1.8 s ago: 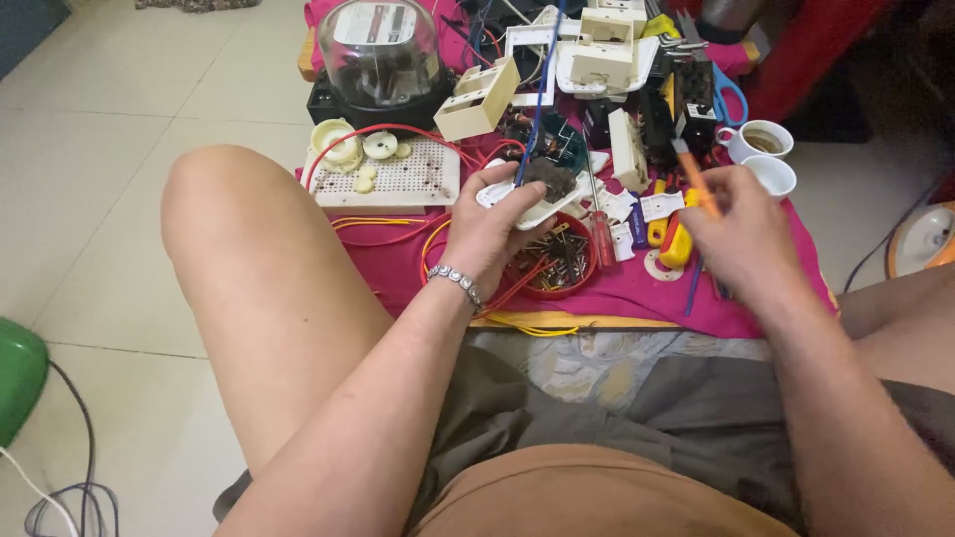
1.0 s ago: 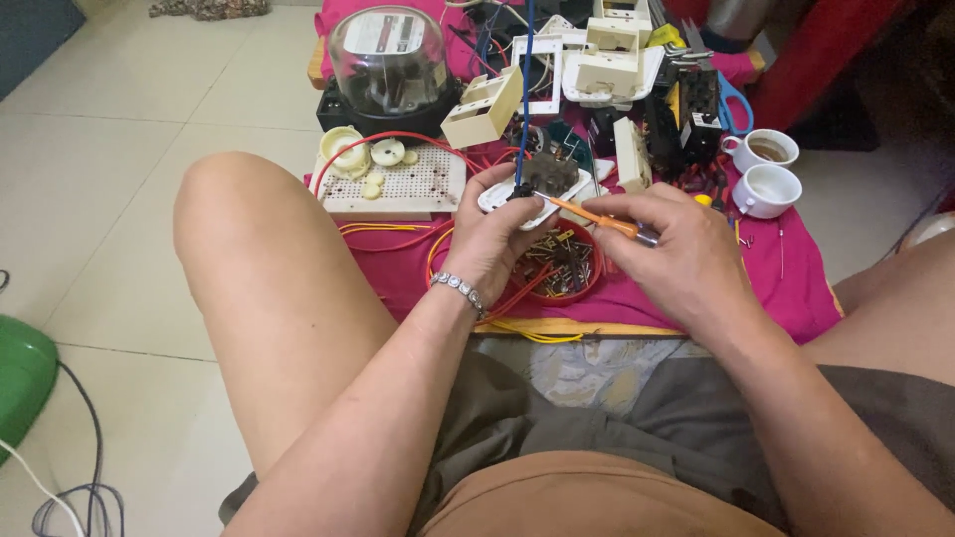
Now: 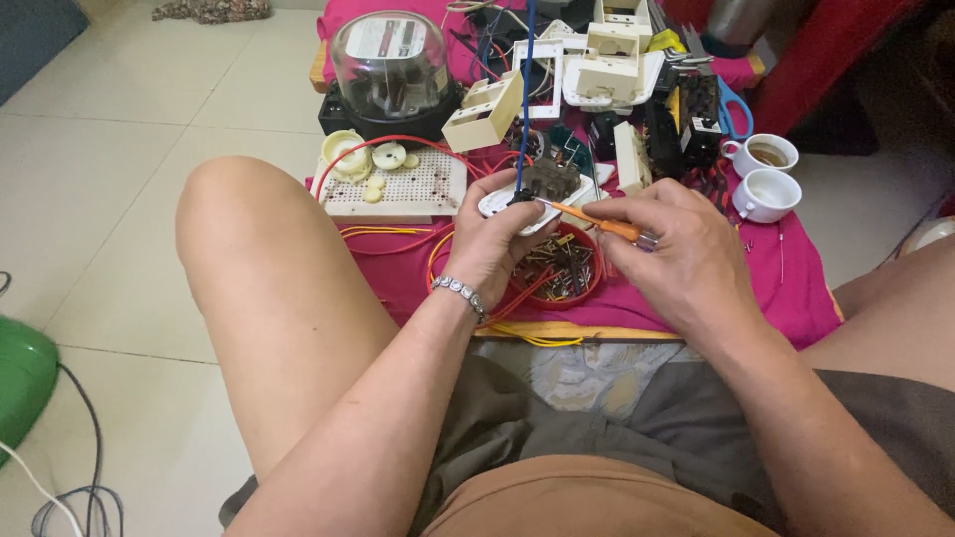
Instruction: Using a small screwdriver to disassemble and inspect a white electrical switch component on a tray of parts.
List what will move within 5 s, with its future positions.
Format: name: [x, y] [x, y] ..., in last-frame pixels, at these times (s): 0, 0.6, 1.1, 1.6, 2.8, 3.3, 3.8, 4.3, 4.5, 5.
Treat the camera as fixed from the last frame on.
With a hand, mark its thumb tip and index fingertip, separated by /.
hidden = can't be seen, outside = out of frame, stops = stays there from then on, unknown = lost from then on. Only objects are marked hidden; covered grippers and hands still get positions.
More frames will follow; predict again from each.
blue wire: [527, 95] [528, 98] [531, 99] [547, 99] [561, 93] stops
right hand: [605, 238]/[589, 210] [610, 238]/[592, 213] [605, 238]/[589, 216] [603, 239]/[581, 225] [591, 242]/[591, 235] [600, 235]/[594, 237] [606, 230]/[593, 243] stops

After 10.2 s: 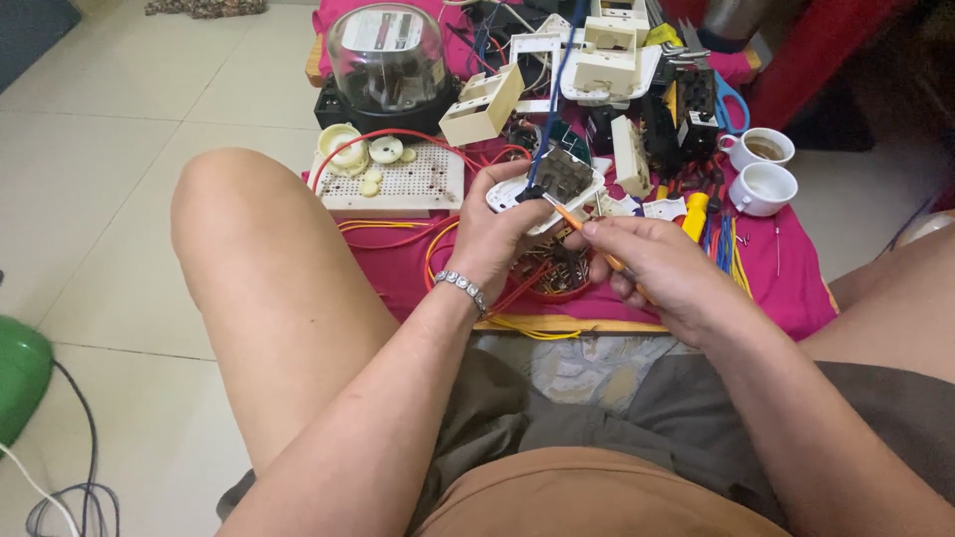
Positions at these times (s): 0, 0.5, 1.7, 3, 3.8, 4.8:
small orange screwdriver: [592, 240] [583, 227] [601, 254] [604, 258] [582, 231] [599, 259]

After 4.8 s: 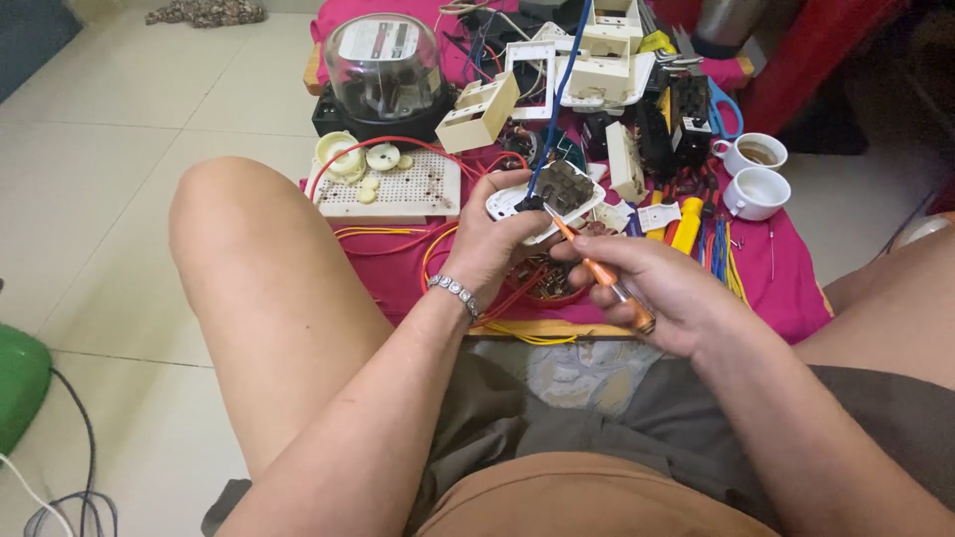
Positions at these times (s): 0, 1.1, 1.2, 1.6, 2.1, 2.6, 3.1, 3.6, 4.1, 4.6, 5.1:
small orange screwdriver: [594, 264] [597, 273] [600, 271] [588, 253] [601, 273] [623, 247] [570, 256] [568, 249] [576, 260] [582, 247] [583, 249]
blue wire: [558, 98] [575, 105] [577, 106] [621, 97] [628, 113] [544, 89] [517, 90] [518, 96] [545, 95] [524, 88] [535, 88]
left hand: [547, 221]/[525, 179] [548, 224]/[526, 178] [548, 226]/[525, 179] [550, 233]/[532, 187] [550, 238]/[537, 189] [547, 207]/[518, 178] [503, 187]/[506, 180] [507, 192]/[510, 181] [514, 195]/[516, 180] [533, 211]/[524, 173] [529, 218]/[520, 176]
right hand: [573, 241]/[561, 253] [568, 251]/[562, 253] [572, 252]/[570, 252] [582, 260]/[579, 251] [576, 260]/[572, 258] [597, 240]/[589, 231] [560, 269]/[550, 238] [563, 258]/[559, 233] [567, 253]/[550, 240] [572, 240]/[551, 230] [569, 243]/[549, 239]

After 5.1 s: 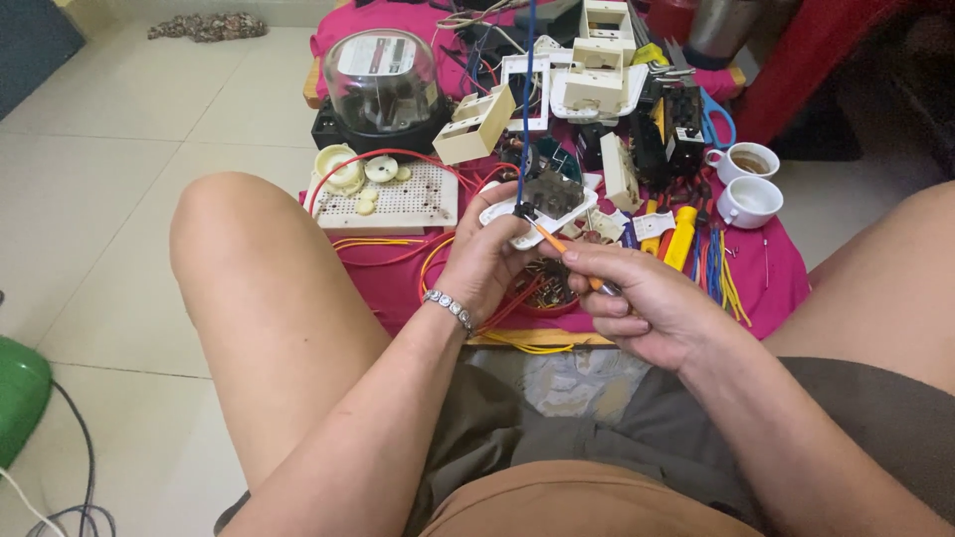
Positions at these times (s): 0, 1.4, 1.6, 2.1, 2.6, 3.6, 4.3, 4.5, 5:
white electrical switch: [542, 204] [539, 214] [538, 215] [538, 213] [535, 216] [536, 216] [534, 218] [534, 217] [514, 216]
small orange screwdriver: [575, 261] [570, 253] [587, 261] [582, 259] [583, 256] [583, 258] [577, 257] [577, 267] [613, 239]
blue wire: [527, 103] [550, 111] [546, 113] [547, 115] [551, 102] [573, 104] [589, 106] [592, 107] [655, 231]
left hand: [522, 230]/[514, 189] [529, 233]/[518, 193] [533, 232]/[521, 193] [544, 219]/[520, 192] [536, 224]/[514, 194] [531, 229]/[514, 195] [535, 227]/[515, 194] [542, 219]/[516, 195] [547, 247]/[538, 201]
right hand: [561, 255]/[541, 251] [568, 261]/[557, 257] [575, 270]/[565, 243] [578, 267]/[570, 242] [580, 266]/[568, 235] [575, 276]/[564, 243] [585, 264]/[562, 237] [579, 283]/[563, 243] [592, 245]/[593, 205]

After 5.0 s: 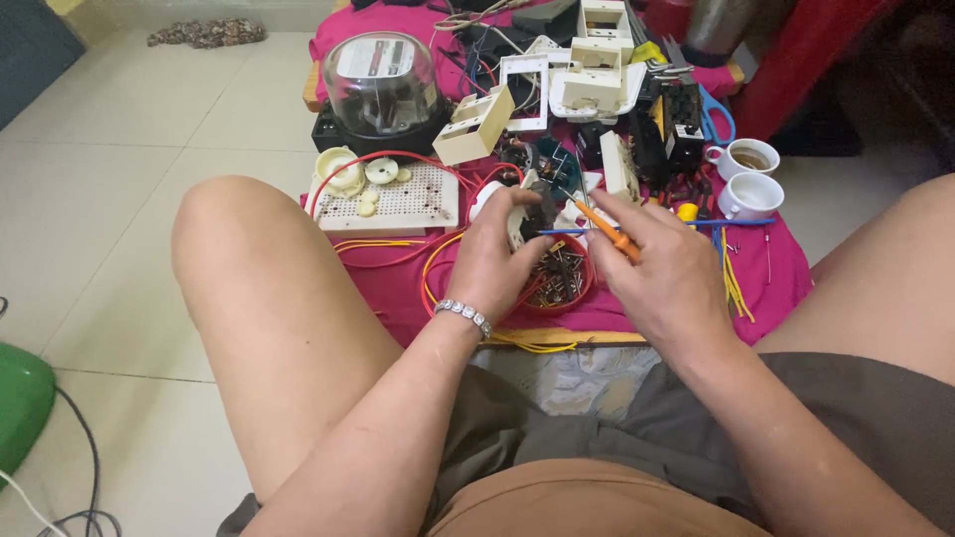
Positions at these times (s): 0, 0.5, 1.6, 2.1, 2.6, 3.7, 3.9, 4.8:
white electrical switch: [516, 215] [525, 180] [490, 193] [503, 194] [509, 197] stops
small orange screwdriver: [615, 236] [617, 241] [622, 219] [544, 246] [545, 246] [556, 246] stops
blue wire: [657, 227] [600, 242] [650, 205] stops
left hand: [549, 245]/[540, 199] [535, 229]/[538, 188] [467, 174]/[464, 178] [473, 187]/[473, 184] [481, 188]/[480, 184] stops
right hand: [595, 242]/[595, 202] [610, 249]/[609, 242] [619, 254]/[620, 219] [552, 259]/[539, 231] stops

